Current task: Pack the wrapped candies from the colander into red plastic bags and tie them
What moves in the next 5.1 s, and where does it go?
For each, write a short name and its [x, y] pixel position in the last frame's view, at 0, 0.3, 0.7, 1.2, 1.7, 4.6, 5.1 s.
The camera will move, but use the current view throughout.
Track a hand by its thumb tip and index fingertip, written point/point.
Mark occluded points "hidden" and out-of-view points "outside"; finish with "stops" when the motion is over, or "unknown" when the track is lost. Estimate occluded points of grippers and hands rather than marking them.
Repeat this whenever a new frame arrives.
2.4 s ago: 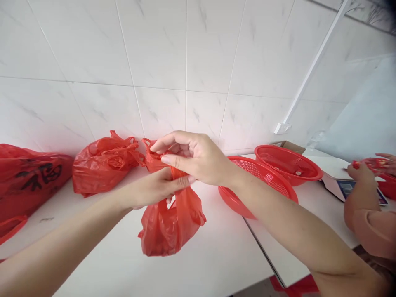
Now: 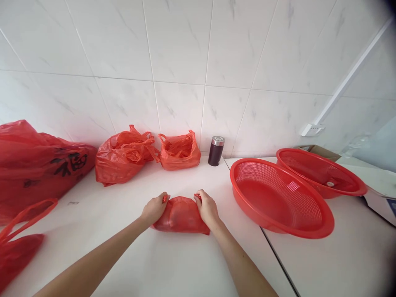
red plastic bag: [181, 216] [183, 212] [184, 216] [200, 217] [116, 247] [44, 263] [44, 263]
red plastic bag: hidden hidden hidden hidden hidden [169, 154] [204, 192]
left hand: [165, 197]/[165, 204] [169, 198]/[167, 202] [155, 204]/[153, 212] [173, 200]/[173, 192] [124, 218]/[116, 227] [160, 143]/[157, 148] [172, 144]/[167, 145]
right hand: [197, 197]/[195, 199] [198, 196]/[197, 198] [212, 192]/[210, 193] [207, 185]/[205, 189] [197, 201]/[197, 203] unknown

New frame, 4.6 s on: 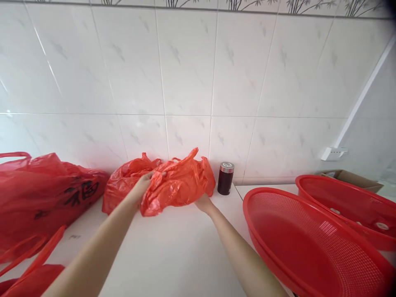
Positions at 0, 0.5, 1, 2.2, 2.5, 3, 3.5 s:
red plastic bag: [176, 186] [214, 234] [225, 224] [206, 275] [188, 270] [211, 283] [203, 277]
open red bag holding spare bags: [203, 176] [190, 176] [193, 176] stops
left hand: [167, 175]/[165, 178] [179, 174]/[175, 174] [220, 216]/[218, 207] [178, 270]/[180, 250] [141, 266]/[150, 234] [193, 293]/[201, 250] [160, 243]/[159, 234]

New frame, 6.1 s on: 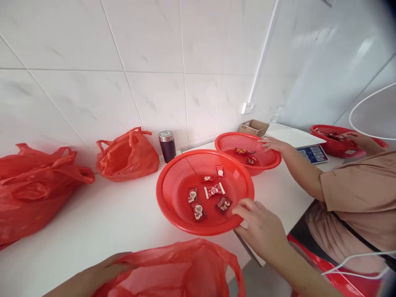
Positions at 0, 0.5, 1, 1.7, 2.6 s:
bunch of red and white wrapped candies: [214, 189] [214, 189] [208, 182] [209, 189] [210, 180]
right hand: [237, 223]/[231, 215] [217, 207]/[202, 181] [210, 191]/[204, 181] [200, 190]/[201, 185] [204, 183]/[206, 180]

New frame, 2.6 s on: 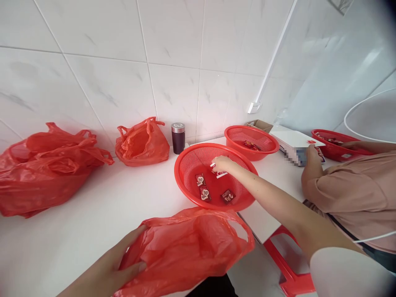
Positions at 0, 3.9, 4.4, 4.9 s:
red plastic bag: [186, 250] [110, 265] [101, 242] [97, 250]
right hand: [213, 172]/[214, 169] [213, 191]/[210, 199] [200, 152]/[194, 163] [189, 163]/[179, 174]

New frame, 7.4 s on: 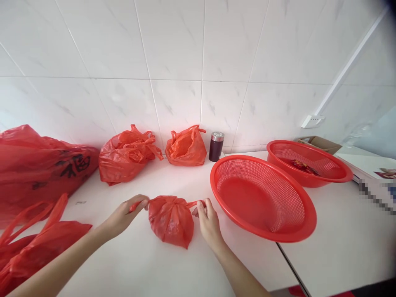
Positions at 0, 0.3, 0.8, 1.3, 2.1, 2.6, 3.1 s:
red plastic bag: [171, 219] [171, 219] [174, 218] [172, 220] [166, 220] [176, 231] hidden
left hand: [151, 198]/[155, 203] [169, 191]/[166, 199] [170, 191]/[166, 195] [173, 190]/[169, 195] [160, 185]/[155, 196] [167, 208]/[172, 202] unknown
right hand: [196, 205]/[197, 213] [182, 216]/[187, 213] [195, 214]/[193, 214] [193, 224]/[184, 225] [191, 230]/[181, 234] [200, 213]/[192, 218] [192, 217]/[192, 221]

